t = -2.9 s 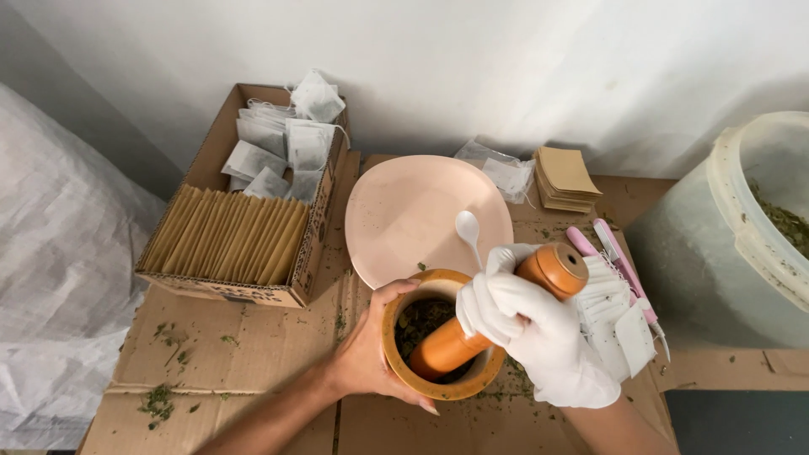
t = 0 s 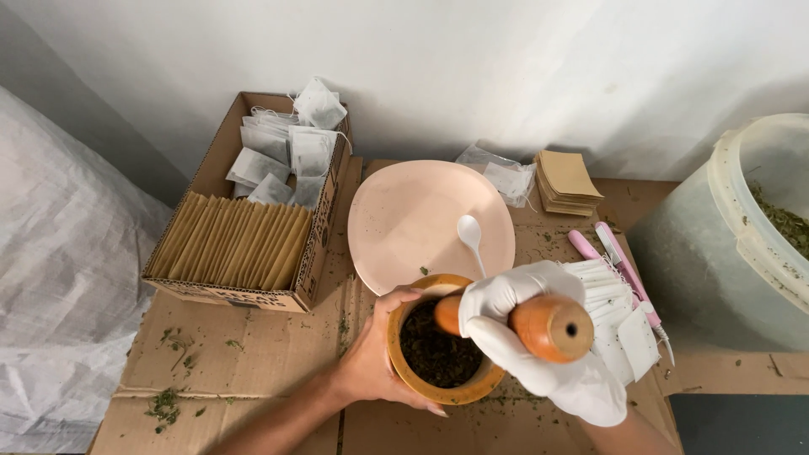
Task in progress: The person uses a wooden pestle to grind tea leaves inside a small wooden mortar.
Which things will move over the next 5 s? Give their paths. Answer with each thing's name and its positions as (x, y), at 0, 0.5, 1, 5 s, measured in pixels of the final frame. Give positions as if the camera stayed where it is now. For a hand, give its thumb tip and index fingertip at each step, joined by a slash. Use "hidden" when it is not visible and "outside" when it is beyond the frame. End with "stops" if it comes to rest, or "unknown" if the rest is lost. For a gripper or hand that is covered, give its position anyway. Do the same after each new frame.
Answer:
wooden pestle: (506, 321) (510, 315) (486, 319) (468, 328)
right hand: (576, 274)/(540, 294) (512, 293)/(503, 274) (438, 327)/(464, 351) (450, 312)/(470, 331)

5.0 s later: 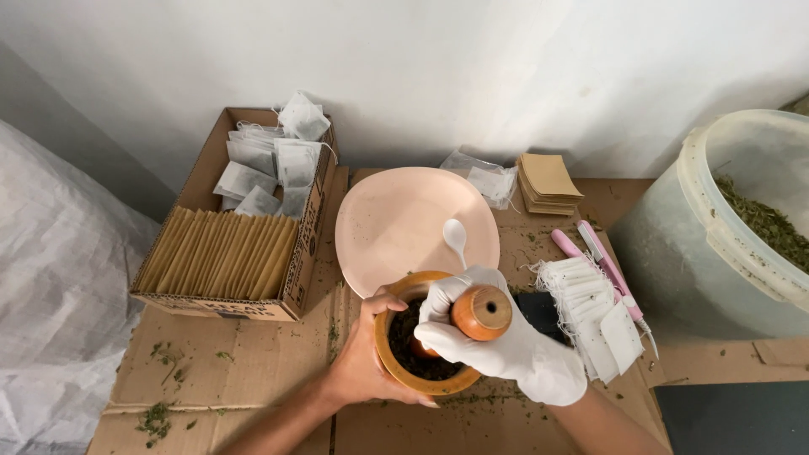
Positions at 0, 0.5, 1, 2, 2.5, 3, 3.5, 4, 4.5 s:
wooden pestle: (458, 326) (464, 333) (488, 311) (477, 321) (485, 312) (484, 313) (482, 313) (472, 321) (491, 300)
left hand: (428, 405)/(403, 307) (433, 405)/(407, 305) (437, 405)/(410, 304) (441, 407)/(414, 305) (440, 409)/(411, 305) (439, 408)/(413, 306) (441, 407)/(417, 306) (440, 407)/(417, 306) (444, 400)/(412, 306)
right hand: (440, 311)/(460, 328) (415, 332)/(447, 347) (444, 306)/(462, 322) (482, 284)/(495, 305) (452, 301)/(478, 326) (458, 311)/(479, 317) (450, 298)/(470, 320) (432, 315)/(459, 335) (454, 274)/(471, 294)

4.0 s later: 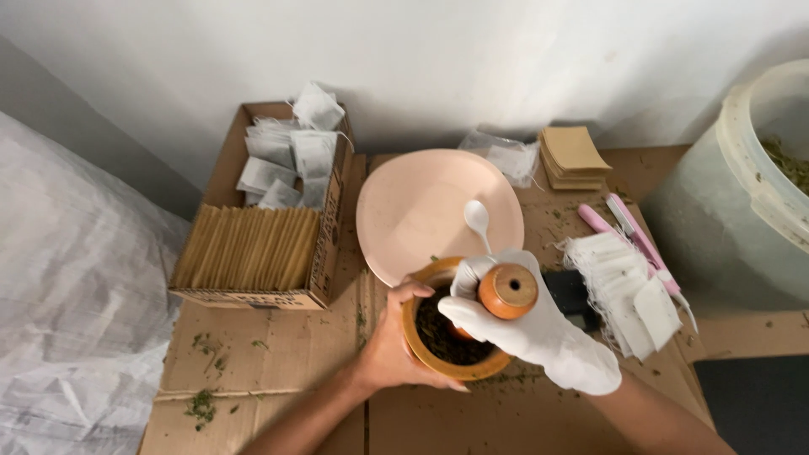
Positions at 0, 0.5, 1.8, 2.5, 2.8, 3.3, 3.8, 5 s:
wooden pestle: (487, 306) (506, 284) (513, 275) (518, 276) (514, 276) (515, 268) (512, 268) (504, 276)
left hand: (459, 391)/(430, 293) (463, 384)/(427, 292) (462, 383)/(426, 292) (464, 386)/(432, 287) (465, 387)/(435, 289) (467, 374)/(431, 285) stops
right hand: (446, 301)/(473, 320) (466, 259)/(484, 278) (478, 254)/(490, 266) (483, 262)/(515, 277) (485, 265)/(515, 287) (477, 247)/(497, 264) (475, 247)/(496, 263) (469, 264)/(481, 275)

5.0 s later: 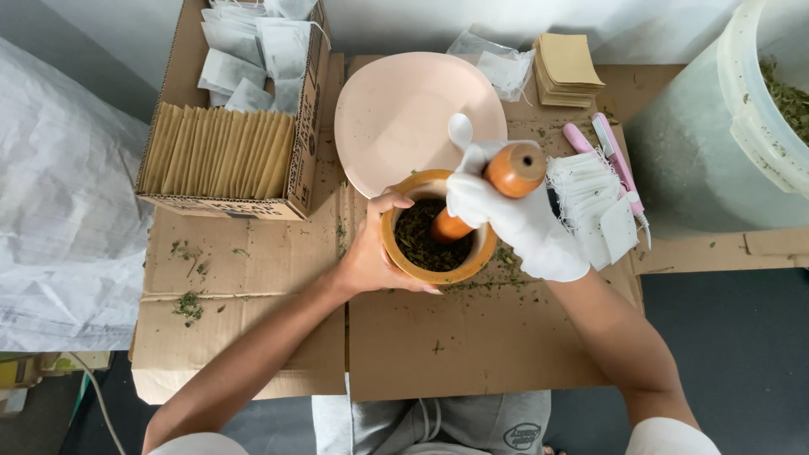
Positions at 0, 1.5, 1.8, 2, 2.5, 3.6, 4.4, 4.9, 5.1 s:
wooden pestle: (485, 196) (477, 210) (493, 213) (474, 217) (490, 210) (473, 222) (471, 219) (483, 213) (465, 224)
right hand: (451, 181)/(462, 194) (447, 201)/(467, 207) (535, 165)/(552, 189) (531, 156)/(547, 177) (457, 201)/(470, 213) (497, 181)/(464, 131) (490, 176)/(465, 139) (500, 175)/(481, 147) (488, 170)/(470, 144)

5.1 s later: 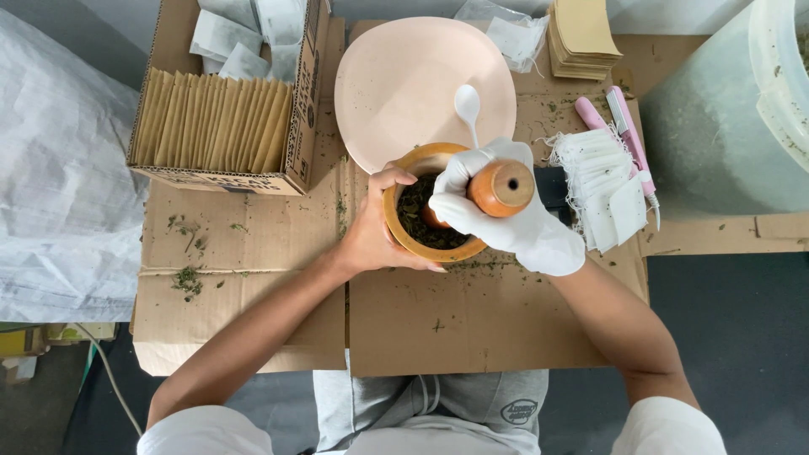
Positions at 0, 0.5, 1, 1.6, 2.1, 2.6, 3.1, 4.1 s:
wooden pestle: (474, 200) (482, 190) (474, 215) (490, 198) (491, 188) (494, 190) (483, 203) (487, 195)
right hand: (500, 142)/(481, 113) (499, 130)/(488, 109) (504, 146)/(498, 133) (510, 117)/(510, 112) (509, 118)/(514, 121) (510, 121)/(521, 130) (504, 133)/(520, 149) (520, 156)/(527, 175)

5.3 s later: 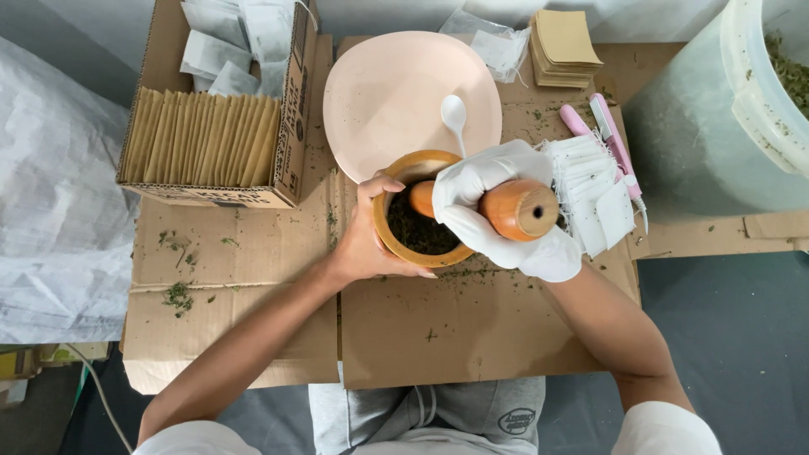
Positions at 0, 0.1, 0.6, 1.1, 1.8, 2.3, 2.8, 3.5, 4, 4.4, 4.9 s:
wooden pestle: (478, 205) (466, 203) (465, 213) (477, 215) (468, 228) (476, 232) (467, 247) (450, 243) (470, 223) (470, 215) (475, 216)
left hand: (435, 274)/(398, 191) (435, 273)/(398, 190) (427, 278)/(393, 196) (428, 280)/(395, 198) (418, 287)/(397, 202) (430, 288)/(404, 201) (435, 287)/(404, 200) stops
right hand: (445, 229)/(457, 228) (437, 223)/(450, 222) (428, 223)/(441, 222) (430, 241)/(430, 232) (494, 176)/(501, 188) (425, 243)/(443, 244) (425, 244)/(439, 246) (417, 241)/(441, 249) (442, 228)/(463, 239) (444, 210)/(463, 224) (459, 200)/(475, 218)

